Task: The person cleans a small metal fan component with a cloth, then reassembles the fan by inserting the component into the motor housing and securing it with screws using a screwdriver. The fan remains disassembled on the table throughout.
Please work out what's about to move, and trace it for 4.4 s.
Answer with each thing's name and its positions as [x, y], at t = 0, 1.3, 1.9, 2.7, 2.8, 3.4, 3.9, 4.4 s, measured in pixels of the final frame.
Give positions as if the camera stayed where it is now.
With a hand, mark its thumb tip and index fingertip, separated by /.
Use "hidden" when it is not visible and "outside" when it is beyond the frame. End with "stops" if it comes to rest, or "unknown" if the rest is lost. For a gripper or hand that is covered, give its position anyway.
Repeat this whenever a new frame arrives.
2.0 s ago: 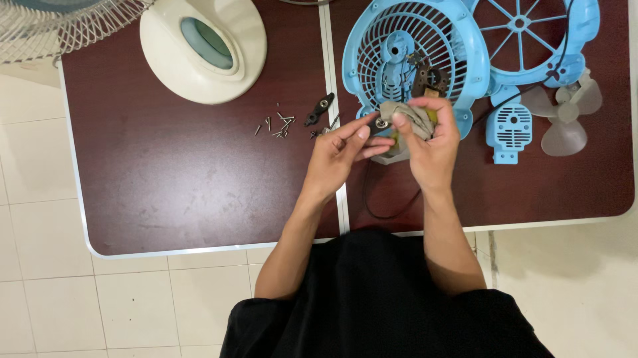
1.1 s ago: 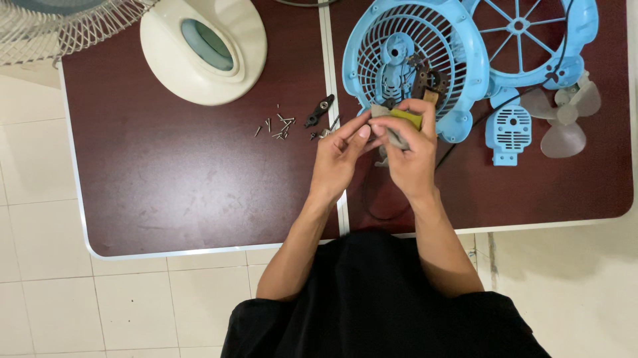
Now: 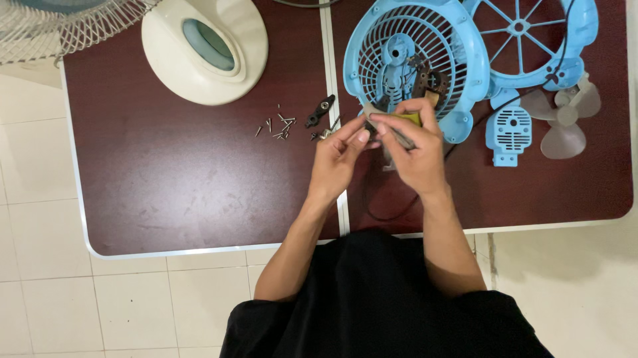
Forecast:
black bearing bracket: [377, 115] [376, 127] [372, 126] [369, 113] [369, 113] [373, 124] [371, 125] [370, 140]
gray cloth with yellow patch: [396, 128] [391, 128] [385, 123] [389, 122] [388, 121] [398, 131] [404, 131] [387, 140]
left hand: [366, 131]/[371, 113] [369, 139]/[373, 119] [366, 140]/[370, 118] [363, 136]/[367, 113] [362, 137]/[364, 113] [369, 145]/[368, 121] [368, 139]/[366, 117] [374, 149]/[375, 134]
right hand: [380, 127]/[376, 115] [387, 120]/[387, 111] [384, 119]/[385, 111] [375, 130]/[375, 117] [377, 128]/[379, 118] [375, 131]/[385, 108] [405, 113]/[420, 97] [386, 118]/[389, 116]

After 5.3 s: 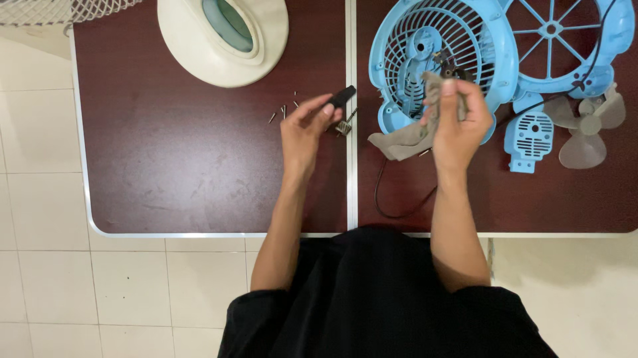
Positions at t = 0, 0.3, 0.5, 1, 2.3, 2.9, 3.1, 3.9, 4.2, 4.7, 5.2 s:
black bearing bracket: [341, 97] [323, 89] [328, 88] [334, 90] stops
gray cloth with yellow patch: [419, 127] [427, 126] [427, 126] [431, 121] [412, 122] [420, 119] [427, 114] [419, 126] [430, 119] [419, 127] [423, 128]
metal motor rotor with shaft: [343, 128] [343, 128] [343, 128] [345, 122] [397, 136] [402, 135] [403, 136] [404, 142] [415, 142] [407, 140] [409, 146]
left hand: [330, 110]/[330, 97] [313, 87]/[308, 82] [316, 93]/[312, 88] [353, 127]/[341, 113] [396, 148]/[383, 102] [398, 148]/[388, 116] [397, 147]/[388, 117] [404, 153]/[398, 128] [406, 154]/[403, 125] [402, 152]/[392, 116] [402, 156]/[393, 115]
right hand: [447, 83]/[439, 86] [462, 86]/[453, 91] [461, 88]/[452, 91] [453, 100]/[479, 81] [398, 135]/[397, 118] [401, 135]/[407, 120] [429, 116]/[418, 103] [408, 131]/[412, 122] [447, 110]/[424, 105] [405, 140]/[408, 123] [402, 140]/[406, 128]

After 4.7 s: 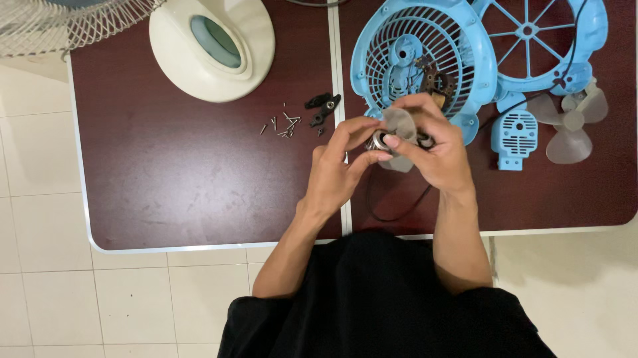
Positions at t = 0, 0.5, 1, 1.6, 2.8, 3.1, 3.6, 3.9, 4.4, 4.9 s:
gray cloth with yellow patch: [400, 130] [404, 131] [431, 127] [385, 125] [403, 131] [405, 135] [388, 119] [374, 129] [395, 133] [392, 137]
metal motor rotor with shaft: [380, 141] [382, 147] [390, 150] hidden [374, 126] [378, 126] [373, 128] [377, 132] [382, 140] hidden
left hand: [385, 155]/[373, 121] [386, 159]/[374, 120] [384, 154]/[380, 128] [371, 138]/[373, 113] [376, 135]/[353, 102] [376, 150]/[375, 124] [365, 137]/[364, 107] [358, 126]/[356, 120] [391, 153]/[389, 128] [376, 129]/[370, 132]
right hand: [388, 144]/[389, 127] [385, 144]/[388, 132] [462, 106]/[432, 98] [385, 131]/[396, 86] [391, 126]/[392, 118] [397, 133]/[401, 124] [387, 137]/[388, 129] [367, 146]/[372, 132] [388, 140]/[398, 139] [376, 149]/[383, 142]

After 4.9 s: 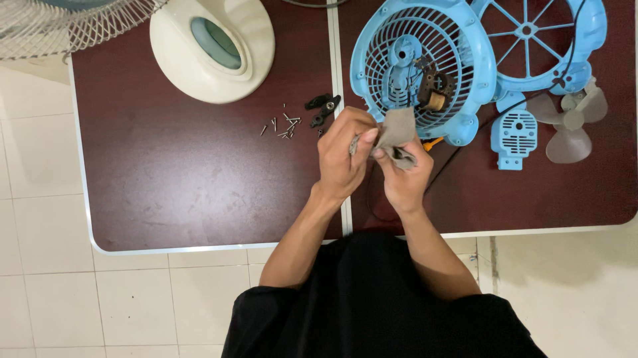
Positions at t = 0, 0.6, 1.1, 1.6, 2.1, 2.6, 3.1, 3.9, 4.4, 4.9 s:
gray cloth with yellow patch: [392, 137] [388, 128] [385, 113] [372, 151] [378, 152] [373, 149] [367, 124] [370, 145] [368, 143] [364, 135]
metal motor rotor with shaft: hidden hidden [377, 127] [374, 128] [371, 128] [378, 124] [395, 123] [377, 130] [382, 137] [377, 139]
left hand: [376, 129]/[371, 132] [375, 127]/[383, 112] [382, 135]/[375, 100] [369, 131]/[368, 123] [381, 142]/[376, 102] [381, 141]/[376, 100] [367, 119]/[366, 95] [377, 139]/[378, 121] [378, 135]/[390, 120] [369, 118]/[357, 120]
right hand: [376, 149]/[384, 142] [384, 134]/[393, 126] [395, 126]/[405, 117] [376, 143]/[380, 144] [379, 149]/[384, 126] [376, 139]/[385, 111] [398, 139]/[396, 113] [386, 143]/[386, 124] [383, 146]/[389, 128] [371, 151]/[384, 129]

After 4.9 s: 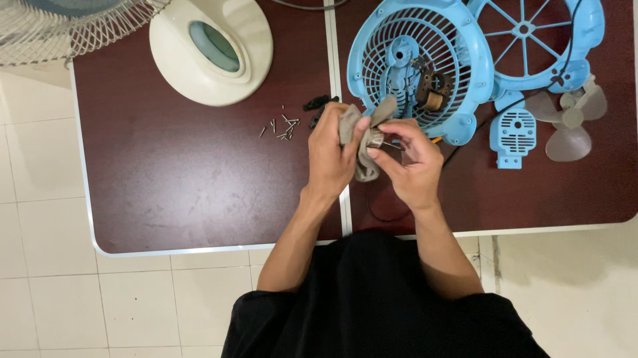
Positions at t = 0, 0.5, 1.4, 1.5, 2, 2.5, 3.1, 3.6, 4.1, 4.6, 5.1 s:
gray cloth with yellow patch: [362, 134] [354, 132] [365, 136] [363, 137] [364, 134] [359, 145] [365, 139] [361, 147] [352, 138] [370, 115] [367, 116]
metal motor rotor with shaft: [375, 138] [382, 129] [377, 133] [378, 134] [380, 129] [372, 140] [379, 129] [376, 129] [397, 122] [372, 124] [380, 120]
left hand: [367, 117]/[355, 120] [332, 117]/[346, 104] [357, 130]/[363, 119] [355, 131]/[357, 123] [364, 120]/[359, 125] [365, 123]/[370, 121] [374, 131]/[373, 119] [358, 122]/[362, 122] [320, 113]/[348, 102] [363, 125]/[370, 103] [357, 129]/[368, 102]
right hand: [370, 150]/[382, 128] [379, 143]/[393, 116] [372, 146]/[383, 119] [372, 148]/[383, 120] [371, 143]/[387, 118] [364, 154]/[376, 127] [387, 134]/[379, 126] [370, 147]/[379, 120] [387, 133]/[409, 117] [372, 140]/[375, 111] [376, 135]/[388, 109]

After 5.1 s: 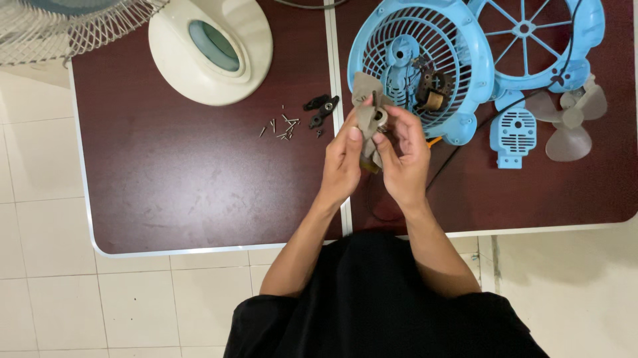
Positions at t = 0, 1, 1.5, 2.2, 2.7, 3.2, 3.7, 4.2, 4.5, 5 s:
gray cloth with yellow patch: [367, 115] [356, 121] [358, 123] [369, 129] [372, 142] [359, 134] [365, 152] [363, 142] [352, 129] [373, 138]
metal motor rotor with shaft: [380, 119] [370, 130] [372, 137] [397, 121] [383, 118] [407, 118] [370, 133] [375, 125] [371, 127] [381, 126]
left hand: [357, 128]/[368, 101] [353, 116]/[363, 111] [347, 115]/[363, 106] [373, 131]/[380, 111] [373, 128]/[377, 94] [340, 107]/[356, 88] [364, 119]/[376, 103] [369, 122]/[376, 106] [329, 109]/[338, 96] [362, 123]/[363, 98]
right hand: [376, 134]/[388, 108] [365, 148]/[374, 119] [361, 151]/[374, 121] [401, 130]/[410, 106] [383, 138]/[389, 113] [407, 130]/[417, 110] [366, 146]/[373, 122] [369, 139]/[382, 112] [372, 143]/[390, 113] [377, 140]/[384, 115]

